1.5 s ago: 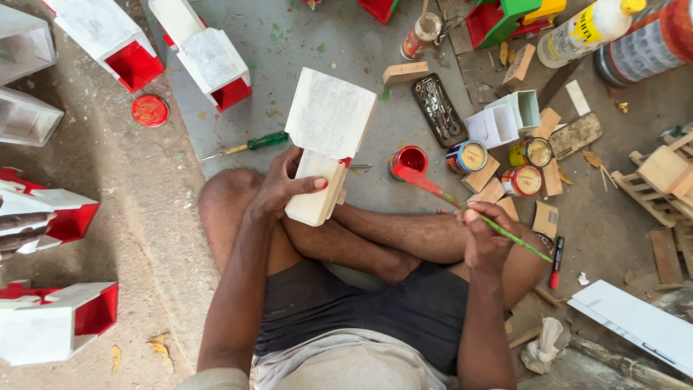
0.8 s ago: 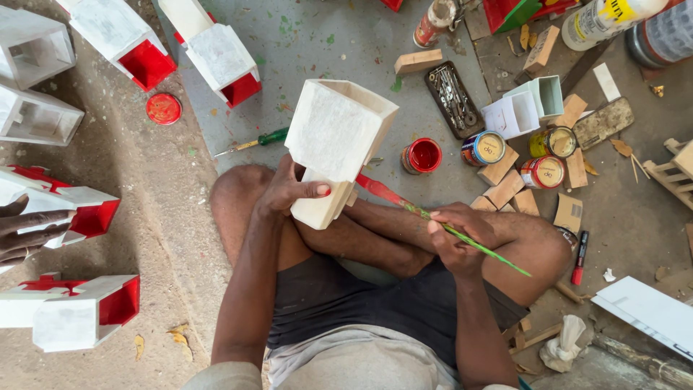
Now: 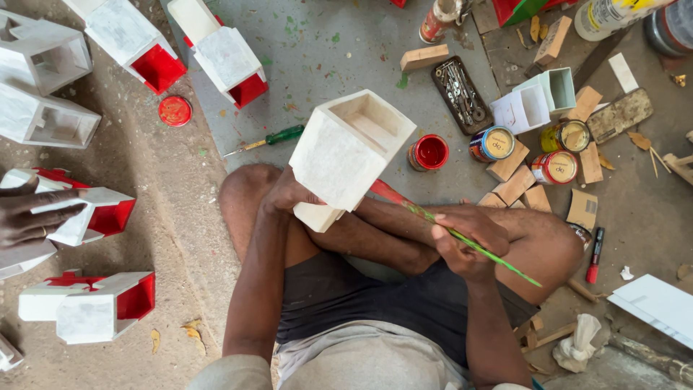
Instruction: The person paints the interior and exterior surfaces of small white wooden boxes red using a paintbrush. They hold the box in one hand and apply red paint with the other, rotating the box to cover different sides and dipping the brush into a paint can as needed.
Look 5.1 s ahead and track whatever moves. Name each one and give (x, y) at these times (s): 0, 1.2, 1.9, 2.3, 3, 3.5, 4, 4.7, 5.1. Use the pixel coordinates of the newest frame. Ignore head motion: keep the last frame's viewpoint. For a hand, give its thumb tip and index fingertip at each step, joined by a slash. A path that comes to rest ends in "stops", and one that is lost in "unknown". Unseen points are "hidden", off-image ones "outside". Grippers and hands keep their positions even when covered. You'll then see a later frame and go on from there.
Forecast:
white wooden toy truck body: (346, 157) (341, 184) (333, 186) (331, 189) (342, 190) (350, 190) (349, 192) stops
green-handled paintbrush: (453, 233) (434, 240) (419, 244) (425, 256) (456, 272) (479, 271) (468, 259) (477, 261) (471, 267)
left hand: (329, 204)/(335, 144) (314, 199)/(336, 148) (298, 194)/(314, 148) (295, 203)/(308, 151) (318, 203)/(323, 144) (320, 207)/(326, 144) (321, 211)/(326, 144) (320, 216)/(325, 145) (317, 220)/(326, 149)
right hand: (439, 224)/(441, 217) (415, 232)/(418, 225) (402, 238)/(406, 230) (404, 246)/(408, 238) (432, 259)/(435, 252) (444, 255)/(446, 248) (438, 250)/(440, 240) (436, 249)/(437, 240) (429, 254)/(432, 246)

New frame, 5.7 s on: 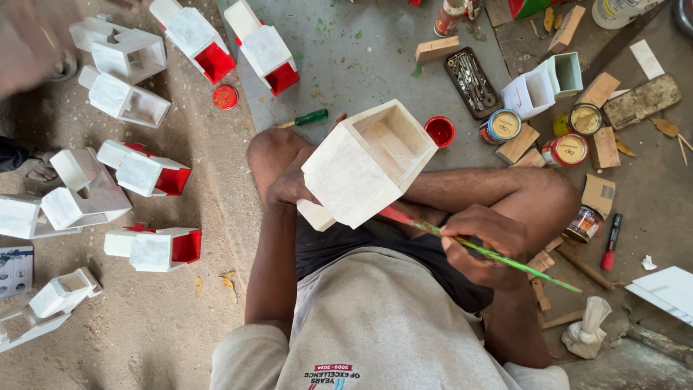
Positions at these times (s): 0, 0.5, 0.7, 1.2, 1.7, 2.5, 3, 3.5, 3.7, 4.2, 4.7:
white wooden toy truck body: (366, 167) (365, 157) (363, 156) (362, 154) (361, 154) (347, 147) hidden hidden hidden hidden hidden
green-handled paintbrush: (474, 248) (466, 245) (466, 244) (465, 244) (464, 242) (472, 225) (471, 253) (472, 268) (458, 275) (455, 287) (454, 289)
left hand: (330, 206)/(351, 147) (335, 200)/(346, 145) (333, 199)/(345, 142) (333, 194)/(338, 139) (333, 194)/(342, 140) (338, 184)/(351, 137) unknown
right hand: (445, 235)/(446, 229) (446, 234)/(447, 228) (448, 232)/(450, 226) (448, 234)/(450, 227) (444, 226)/(446, 221) (476, 230)/(478, 219) (475, 255)/(474, 243) (476, 268)/(475, 251) (459, 271)/(456, 256) (449, 274)/(447, 266) (439, 269)/(435, 259)

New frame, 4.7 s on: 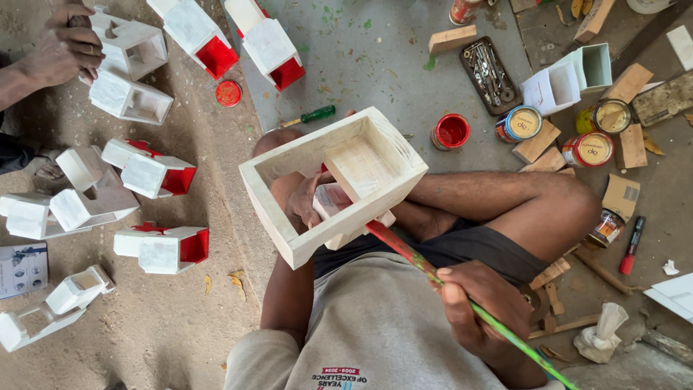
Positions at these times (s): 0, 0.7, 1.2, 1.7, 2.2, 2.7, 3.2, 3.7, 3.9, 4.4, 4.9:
green-handled paintbrush: (466, 300) (488, 296) (516, 177) (483, 167) (505, 182) (515, 191) (532, 204) (504, 271) (474, 276) (448, 283) (445, 286)
right hand: (450, 279)/(446, 268) (500, 300)/(498, 284) (505, 165)/(508, 160) (472, 160)/(478, 153) (496, 172)/(500, 169) (506, 181)/(509, 178) (548, 204)/(542, 199) (523, 281)/(515, 270) (490, 289)/(490, 271) (444, 277)/(449, 265) (435, 281)/(441, 270)

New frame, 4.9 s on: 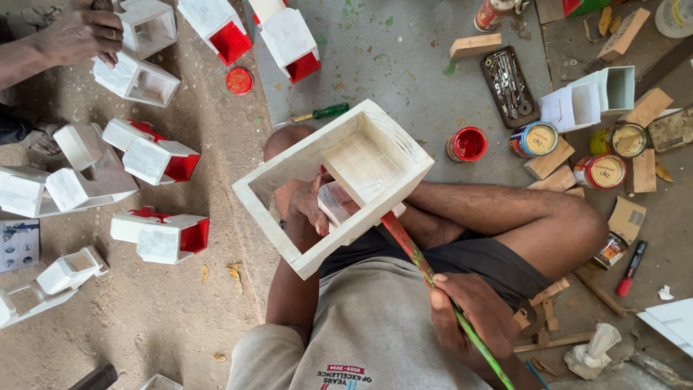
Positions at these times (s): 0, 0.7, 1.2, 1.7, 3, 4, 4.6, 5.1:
green-handled paintbrush: (448, 299) (451, 300) (469, 300) (496, 286) (519, 288) (494, 305) (463, 310) (450, 308)
left hand: (321, 211)/(331, 146) (313, 211)/(323, 143) (311, 214)/(321, 144) (307, 215)/(317, 145) (282, 194)/(319, 133) (298, 195)/(328, 143) (307, 193)/(332, 146) (313, 193)/(336, 149)
right hand: (438, 293)/(445, 282) (448, 302)/(458, 288) (444, 284)/(448, 267) (456, 265)/(456, 250) (479, 268)/(477, 255) (484, 291)/(484, 281) (464, 304)/(470, 292) (447, 306)/(452, 296)

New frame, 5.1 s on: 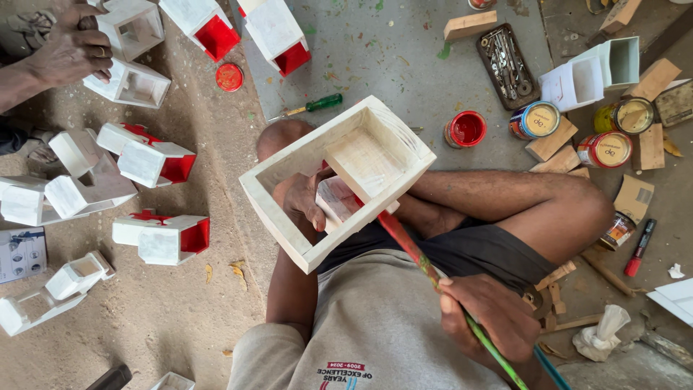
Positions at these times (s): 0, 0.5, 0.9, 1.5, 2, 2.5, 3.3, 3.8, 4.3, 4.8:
white wooden toy truck body: (337, 182) (345, 183) (355, 178) (359, 171) (364, 160) (360, 151) (374, 124) (403, 100) (397, 66) (346, 82)
green-handled paintbrush: (453, 297) (457, 298) (464, 292) (488, 280) (488, 276) (516, 274) (531, 176) (543, 148) (582, 114) (564, 161)
left hand: (311, 187)/(333, 141) (317, 181)/(336, 136) (319, 179)/(337, 137) (325, 172)/(340, 133) (330, 166)/(342, 129) (333, 159)/(341, 127) (385, 156)/(381, 120) (415, 152)/(395, 79) (414, 101)/(412, 45) (375, 126)/(381, 88)
right hand: (450, 295)/(455, 285) (457, 293)/(463, 283) (459, 286)/(462, 277) (460, 259)/(463, 249) (470, 260)/(475, 251) (507, 269)/(514, 259) (484, 258)/(521, 197) (526, 205)/(538, 167) (595, 122)/(595, 113) (557, 147)/(559, 139)

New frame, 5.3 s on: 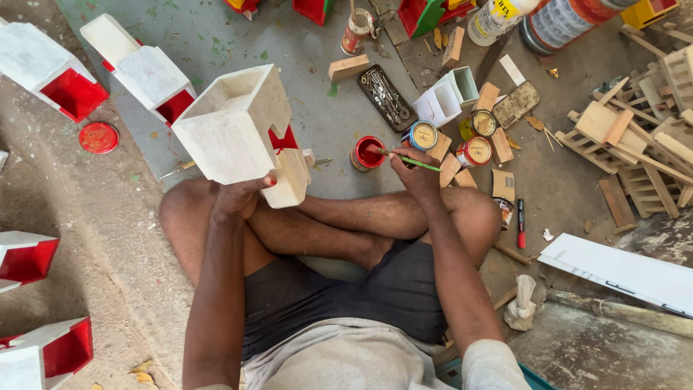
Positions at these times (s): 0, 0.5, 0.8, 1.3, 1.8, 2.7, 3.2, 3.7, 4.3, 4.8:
green-handled paintbrush: (404, 158) (404, 165) (419, 168) (436, 172) (453, 178) (406, 255) (397, 267) (388, 272) (392, 275) (409, 263)
right hand: (387, 150)/(390, 142) (388, 156)/(391, 150) (407, 159)/(405, 157) (427, 159)/(425, 161) (459, 169)/(456, 170) (410, 254)/(406, 244) (394, 263)/(390, 254) (380, 266)/(375, 260) (382, 269)/(378, 260) (398, 256)/(394, 246)

